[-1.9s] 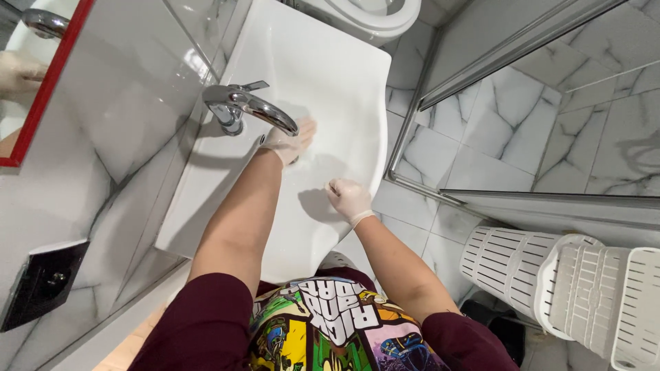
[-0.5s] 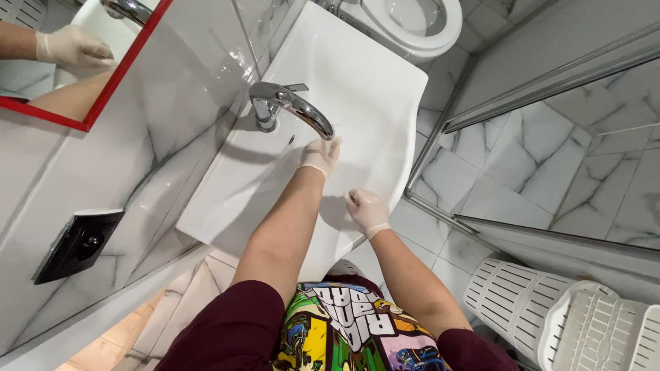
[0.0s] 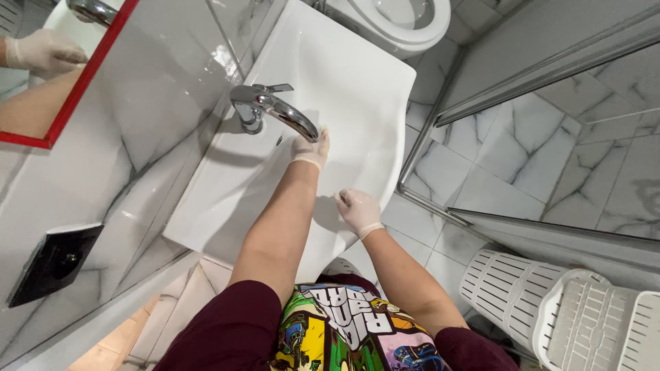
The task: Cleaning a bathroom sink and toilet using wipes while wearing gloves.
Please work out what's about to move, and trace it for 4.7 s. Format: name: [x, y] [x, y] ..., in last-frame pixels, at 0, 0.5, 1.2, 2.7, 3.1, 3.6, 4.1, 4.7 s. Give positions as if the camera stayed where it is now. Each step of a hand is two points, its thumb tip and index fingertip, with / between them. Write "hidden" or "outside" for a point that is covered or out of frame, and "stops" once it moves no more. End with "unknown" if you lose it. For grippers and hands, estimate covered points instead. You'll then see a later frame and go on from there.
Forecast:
white wipe: hidden hidden [334, 164] [314, 142] [310, 161] hidden hidden hidden
left hand: [314, 127]/[320, 123] [333, 133]/[350, 126] [327, 147]/[324, 150] [306, 129]/[315, 134] [310, 161]/[315, 161] [295, 209]/[291, 188] [320, 228]/[303, 200] [297, 150]/[307, 150]
right hand: [337, 196]/[342, 202] [336, 197]/[342, 204] [338, 171]/[333, 161] [285, 111]/[288, 95] [318, 154]/[298, 160] [325, 171]/[326, 169] [328, 175]/[328, 189] [314, 134]/[322, 155]

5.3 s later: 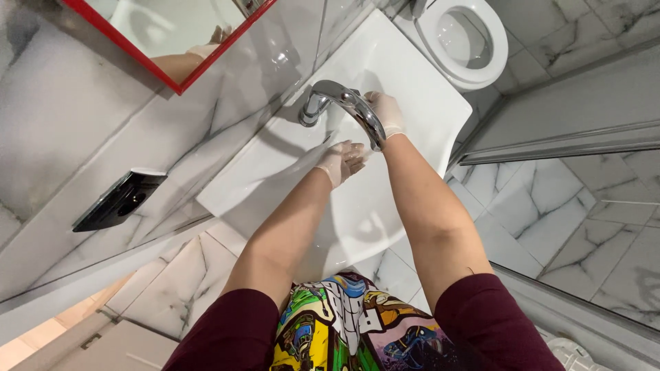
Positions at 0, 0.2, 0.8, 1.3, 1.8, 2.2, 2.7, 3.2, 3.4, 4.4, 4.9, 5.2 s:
left hand: [348, 142]/[360, 147] [356, 146]/[361, 149] [339, 143]/[339, 147] [285, 128]/[288, 131] [353, 152]/[361, 150] [348, 136]/[356, 131] [343, 132]/[351, 120] [347, 133]/[348, 119] [356, 145]/[363, 138] [351, 140]/[353, 137] [278, 124]/[282, 127] [310, 157]/[320, 157]
right hand: [354, 107]/[365, 104] [367, 108]/[375, 110] [383, 194]/[384, 207] [372, 214]/[376, 221] [368, 214]/[373, 224] stops

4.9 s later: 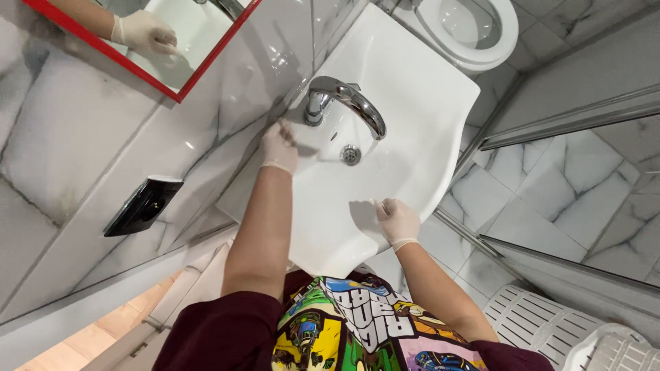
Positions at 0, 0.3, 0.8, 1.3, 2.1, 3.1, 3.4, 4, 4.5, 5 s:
left hand: [279, 121]/[282, 123] [313, 149]/[322, 149] [362, 145]/[365, 146] [307, 154]/[296, 120] [356, 133]/[342, 105] [369, 84]/[367, 53] [370, 129]/[363, 129] [389, 138]/[401, 145] [400, 146]/[403, 157] [337, 238]/[342, 209]
right hand: [375, 203]/[382, 210] [375, 202]/[382, 211] [377, 202]/[383, 210] [377, 203]/[383, 211] [377, 205]/[383, 212] [377, 203]/[384, 212] [376, 202]/[383, 211] [379, 203]/[385, 212] [366, 217]/[372, 225] [436, 214]/[429, 225]

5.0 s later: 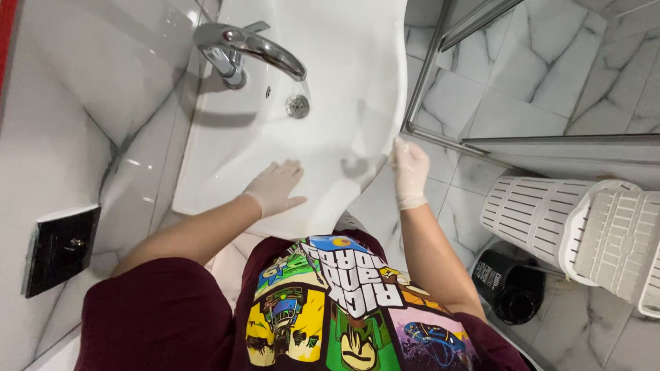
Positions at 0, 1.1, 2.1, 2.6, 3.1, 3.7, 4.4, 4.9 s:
left hand: [306, 201]/[302, 170] [362, 99]/[346, 98] [309, 166]/[311, 148] [330, 85]/[331, 85] [315, 70]/[324, 56] [317, 71]/[302, 61] [304, 82]/[306, 83] [215, 112]/[218, 109]
right hand: [397, 142]/[393, 156] [416, 127]/[415, 147] [435, 139]/[429, 163] [434, 164]/[427, 185] [423, 153]/[419, 175] [411, 144]/[408, 164] [404, 144]/[402, 164] [399, 143]/[399, 164]

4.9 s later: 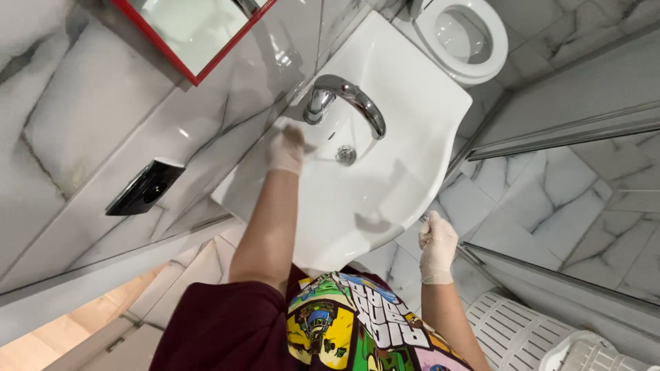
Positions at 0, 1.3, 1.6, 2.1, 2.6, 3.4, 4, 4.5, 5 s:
left hand: [286, 129]/[290, 127] [362, 134]/[365, 134] [349, 133]/[348, 134] [290, 113]/[291, 106] [357, 144]/[367, 145] [298, 120]/[299, 125] [301, 172]/[290, 143] [288, 160]/[280, 136] [312, 143]/[303, 115]
right hand: [435, 212]/[429, 229] [439, 221]/[431, 241] [436, 218]/[430, 235] [428, 217]/[423, 233] [435, 221]/[429, 235] [429, 214]/[425, 231] [419, 214]/[414, 233] [425, 214]/[420, 232] [423, 207]/[417, 227]

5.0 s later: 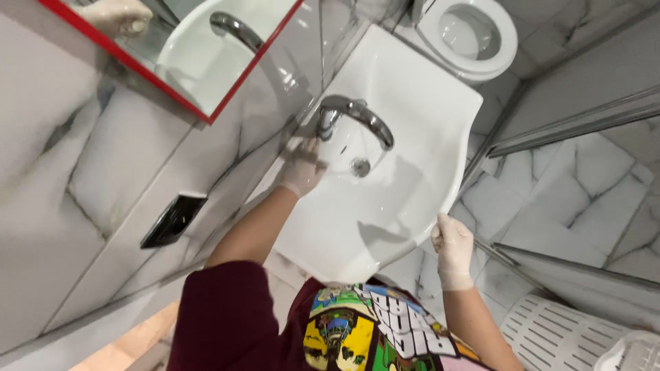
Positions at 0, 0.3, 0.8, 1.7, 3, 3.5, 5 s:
left hand: [326, 164]/[315, 138] [326, 155]/[311, 128] [354, 179]/[345, 150] [387, 144]/[392, 148] [313, 153]/[319, 153] [378, 144]/[382, 143] [303, 146]/[308, 147]
right hand: [443, 217]/[439, 237] [444, 222]/[440, 241] [441, 221]/[437, 239] [452, 220]/[446, 233] [440, 215]/[438, 234] [459, 221]/[457, 239] [457, 218]/[453, 235]

